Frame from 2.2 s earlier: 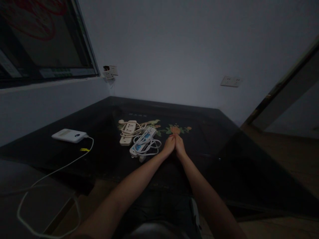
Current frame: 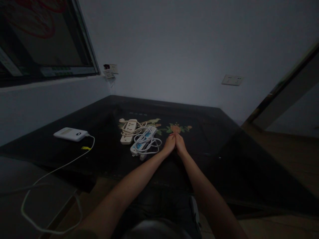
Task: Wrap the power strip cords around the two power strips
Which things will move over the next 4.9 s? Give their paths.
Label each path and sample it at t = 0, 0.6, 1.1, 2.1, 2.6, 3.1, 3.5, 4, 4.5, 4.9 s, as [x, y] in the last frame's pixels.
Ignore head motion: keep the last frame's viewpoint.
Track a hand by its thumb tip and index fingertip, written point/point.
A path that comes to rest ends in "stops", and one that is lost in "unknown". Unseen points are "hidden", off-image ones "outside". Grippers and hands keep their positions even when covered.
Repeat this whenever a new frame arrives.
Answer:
white and blue power strip with cord: [144, 141] [144, 141] [144, 141] [145, 140] [147, 140] [164, 144] [172, 144] stops
left hand: [176, 136]/[180, 139] [176, 136]/[180, 139] [175, 133]/[176, 134] [140, 136]/[140, 129] [144, 136]/[143, 129] [159, 141]/[160, 132] [167, 137]/[169, 131] [167, 137]/[171, 136] [166, 138]/[169, 138] [168, 141]/[167, 144]
right hand: [175, 131]/[171, 136] [174, 131]/[170, 136] [181, 128]/[172, 133] [152, 146]/[154, 137] [151, 147]/[154, 137] [171, 149]/[170, 141] [180, 147]/[178, 140] [181, 146]/[180, 139] [184, 142]/[182, 144] [180, 147]/[179, 145]

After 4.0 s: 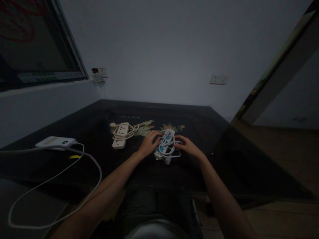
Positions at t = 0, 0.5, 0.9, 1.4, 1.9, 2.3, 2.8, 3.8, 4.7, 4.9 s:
left hand: [160, 138]/[163, 136] [158, 139]/[162, 138] [161, 142]/[160, 144] [161, 141]/[162, 143] [171, 159]/[171, 155] [171, 154]/[170, 155] [172, 153]/[171, 153] [172, 150]/[172, 153] [173, 156]/[175, 147] [173, 156]/[174, 147]
right hand: [174, 145]/[172, 139] [176, 141]/[175, 143] [172, 147]/[172, 145] [180, 138]/[179, 138] [172, 163]/[175, 162] [173, 160]/[175, 159] [179, 158]/[181, 153] [175, 158]/[177, 151] [185, 161]/[182, 159] [190, 157]/[186, 150]

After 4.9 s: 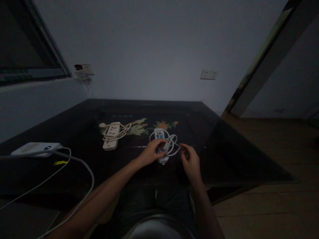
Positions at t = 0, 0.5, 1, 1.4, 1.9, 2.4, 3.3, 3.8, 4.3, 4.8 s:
left hand: [166, 152]/[167, 143] [160, 155]/[162, 147] [157, 163]/[160, 153] [166, 163]/[169, 153] [173, 170]/[171, 159] [164, 167]/[165, 156] [172, 174]/[177, 164] [171, 165]/[175, 156] [170, 159]/[173, 153] [169, 156]/[170, 151]
right hand: [183, 152]/[179, 146] [170, 164]/[163, 154] [168, 170]/[161, 161] [178, 166]/[176, 157] [175, 170]/[171, 161] [178, 168]/[175, 163] [176, 151]/[173, 149] [176, 154]/[173, 152] stops

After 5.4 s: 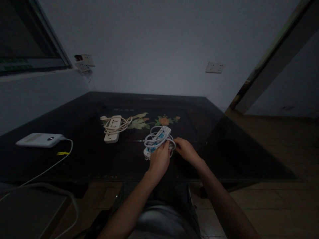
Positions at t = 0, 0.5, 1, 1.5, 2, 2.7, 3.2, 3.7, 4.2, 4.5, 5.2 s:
white and blue power strip with cord: [158, 141] [158, 142] [160, 141] [160, 142] [160, 141] [159, 146] [157, 146] stops
left hand: [169, 150]/[170, 142] [171, 152]/[172, 139] [156, 152]/[160, 146] [152, 158]/[149, 143] [153, 154]/[149, 145] [150, 157]/[148, 144] [149, 158]/[147, 148] [153, 161]/[146, 151] [150, 167]/[149, 155] [145, 158]/[147, 154] [147, 151]/[150, 155]
right hand: [175, 146]/[169, 146] [177, 144]/[171, 142] [180, 137]/[185, 131] [177, 141]/[182, 132] [177, 142]/[180, 137] [178, 130]/[177, 128] [176, 118]/[174, 117] [179, 130]/[176, 128] [202, 160]/[199, 156] [204, 167]/[201, 164] [188, 167]/[183, 164]

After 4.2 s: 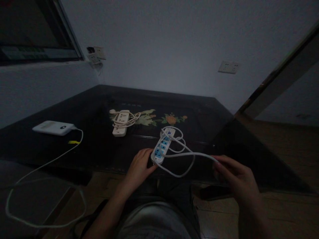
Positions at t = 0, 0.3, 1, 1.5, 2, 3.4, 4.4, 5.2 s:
left hand: [157, 164]/[156, 152] [153, 155]/[154, 151] [155, 147]/[157, 152] [170, 164]/[174, 159] [168, 159]/[171, 160] [110, 100]/[114, 100] [111, 88]/[122, 92] outside/[75, 11]
right hand: [213, 162]/[210, 158] [214, 170]/[210, 166] [197, 168]/[192, 165] [175, 159]/[172, 155] [178, 172]/[178, 173] [174, 175]/[171, 173] [194, 158]/[192, 153] [192, 147]/[191, 147]

